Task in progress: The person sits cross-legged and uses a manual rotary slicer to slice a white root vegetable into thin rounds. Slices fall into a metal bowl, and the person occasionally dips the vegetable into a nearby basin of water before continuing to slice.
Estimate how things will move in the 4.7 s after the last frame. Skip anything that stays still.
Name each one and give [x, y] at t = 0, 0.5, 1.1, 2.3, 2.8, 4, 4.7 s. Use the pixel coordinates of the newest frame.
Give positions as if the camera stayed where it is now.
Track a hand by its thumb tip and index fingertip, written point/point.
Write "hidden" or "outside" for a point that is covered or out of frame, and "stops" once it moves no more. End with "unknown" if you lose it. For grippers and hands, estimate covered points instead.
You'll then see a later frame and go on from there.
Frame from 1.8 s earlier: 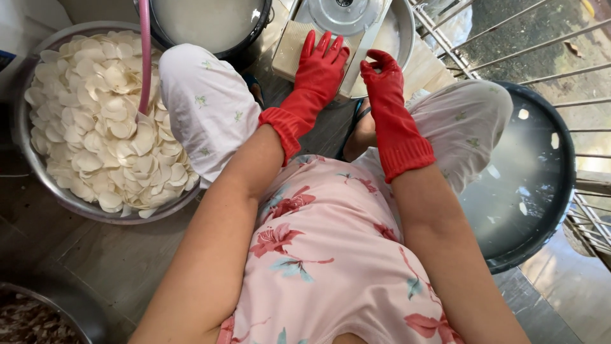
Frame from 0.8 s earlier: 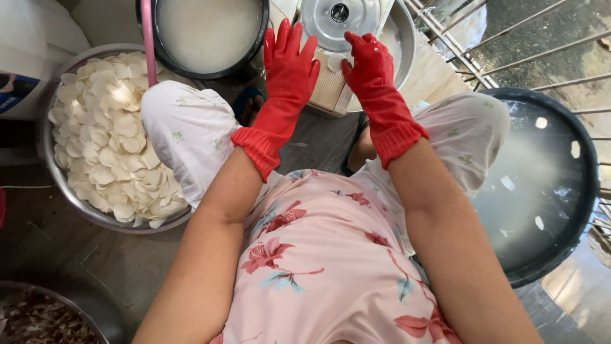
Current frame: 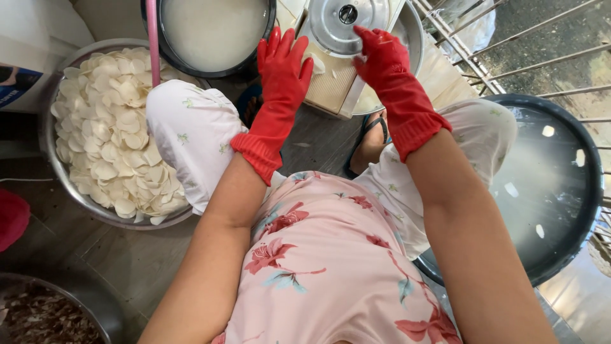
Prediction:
small white root stub: [316, 65] [332, 62] [328, 74] hidden hidden hidden hidden
left hand: [310, 58]/[305, 39] [324, 68]/[318, 56] [337, 46]/[331, 18] [342, 59]/[334, 28] [340, 46]/[331, 17] [329, 84]/[320, 51] [343, 39]/[331, 9]
right hand: [358, 58]/[356, 26] [420, 30]/[410, 26] [525, 96]/[533, 91] [340, 68]/[374, 60] stops

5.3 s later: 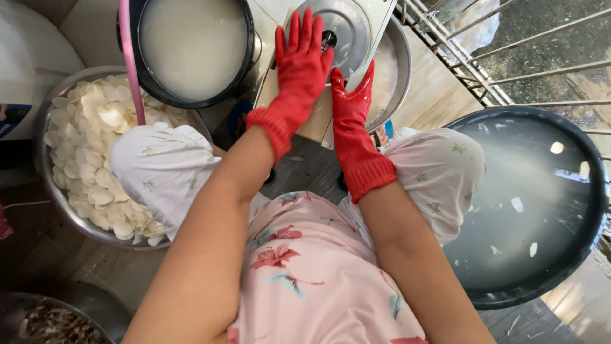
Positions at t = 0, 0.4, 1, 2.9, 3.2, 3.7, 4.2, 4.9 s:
left hand: [332, 47]/[320, 16] [336, 35]/[323, 3] [334, 45]/[323, 13] [356, 33]/[378, 11] [502, 113]/[542, 92] [299, 71]/[299, 39] [300, 90]/[299, 59] [310, 90]/[309, 61]
right hand: [335, 70]/[373, 59] [335, 68]/[373, 59] [336, 69]/[373, 58] [437, 193]/[441, 213] [435, 173]/[429, 178] [417, 154]/[448, 163] [442, 144]/[450, 150] [380, 200]/[386, 197]

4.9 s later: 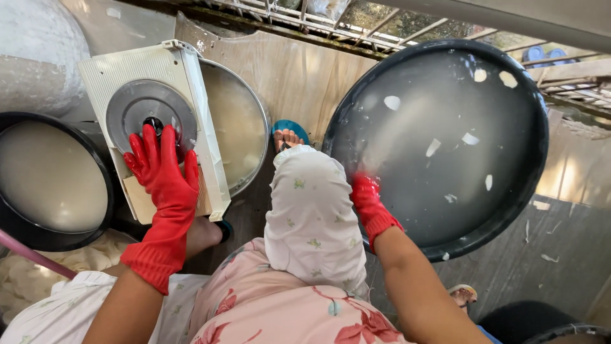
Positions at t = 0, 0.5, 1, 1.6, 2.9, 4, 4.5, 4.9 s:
long smooth peeled white root: hidden [367, 132] [387, 155] [468, 182] [463, 189] [375, 192] [360, 140] [360, 140]
left hand: [193, 150]/[170, 127] [195, 138]/[173, 115] [191, 119]/[169, 97] [186, 117]/[168, 98] [186, 114]/[168, 95] [186, 117]/[168, 98] [185, 137]/[166, 117] [190, 152]/[172, 133]
right hand: [351, 184]/[356, 176] [352, 165]/[364, 156] [365, 177]/[386, 167] [457, 175]/[469, 175] [450, 182]/[459, 182] [365, 202]/[378, 186] [370, 149]/[390, 153] [336, 143]/[356, 141]

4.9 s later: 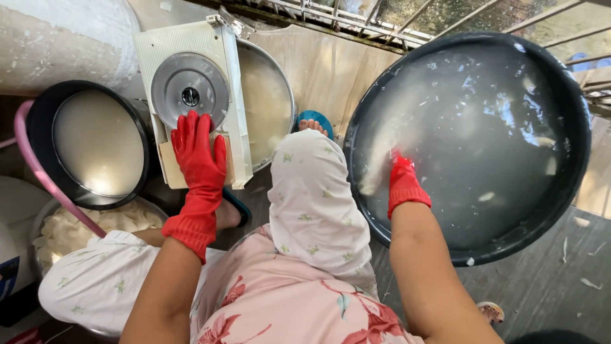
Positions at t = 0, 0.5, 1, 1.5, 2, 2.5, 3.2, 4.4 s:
knobbly peeled white root with a brown spot: hidden [374, 188] [407, 162] [435, 107] [256, 64] [234, 149] [249, 190] [235, 165]
left hand: [221, 136]/[208, 117] [224, 133]/[209, 113] [215, 133]/[199, 116] [205, 143]/[179, 127] [274, 93]/[237, 57] [225, 184]/[250, 166] [262, 219]/[239, 197] [253, 194]/[229, 174]
right hand: [359, 142]/[379, 142] [355, 159]/[370, 155] [424, 142]/[398, 146] [470, 91]/[428, 76] [260, 27]/[256, 24] [254, 85]/[233, 70] [251, 110]/[296, 84] [258, 110]/[294, 84]

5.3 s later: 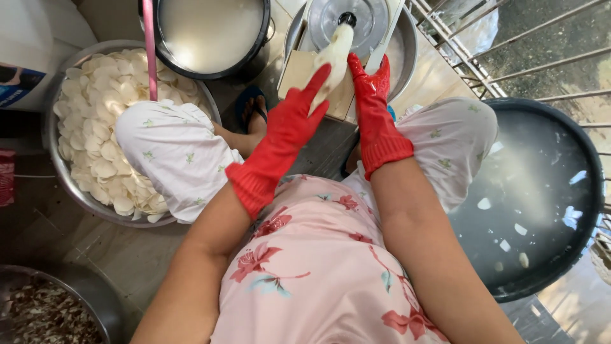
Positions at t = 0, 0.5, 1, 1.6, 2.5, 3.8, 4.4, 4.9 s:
knobbly peeled white root with a brown spot: [329, 68] [329, 70] [327, 75] [315, 106] [325, 83] [329, 79] [331, 62] [330, 64]
left hand: [325, 106]/[320, 73] [324, 107]/[320, 74] [322, 108]/[318, 74] [309, 136]/[305, 110] [317, 116]/[313, 85] [323, 113]/[317, 82] [328, 100]/[320, 64] [328, 102]/[319, 67]

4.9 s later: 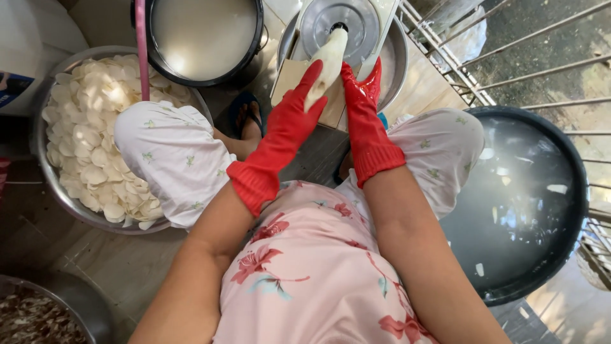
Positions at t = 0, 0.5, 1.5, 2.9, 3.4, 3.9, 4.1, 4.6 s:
knobbly peeled white root with a brown spot: [326, 68] [325, 66] [325, 67] [311, 102] [308, 109] [306, 111] [320, 70] [321, 71]
left hand: [324, 106]/[315, 71] [323, 103]/[314, 67] [321, 105]/[313, 69] [306, 133]/[301, 104] [303, 138]/[297, 112] [301, 140]/[294, 113] [317, 102]/[308, 66] [317, 104]/[310, 69]

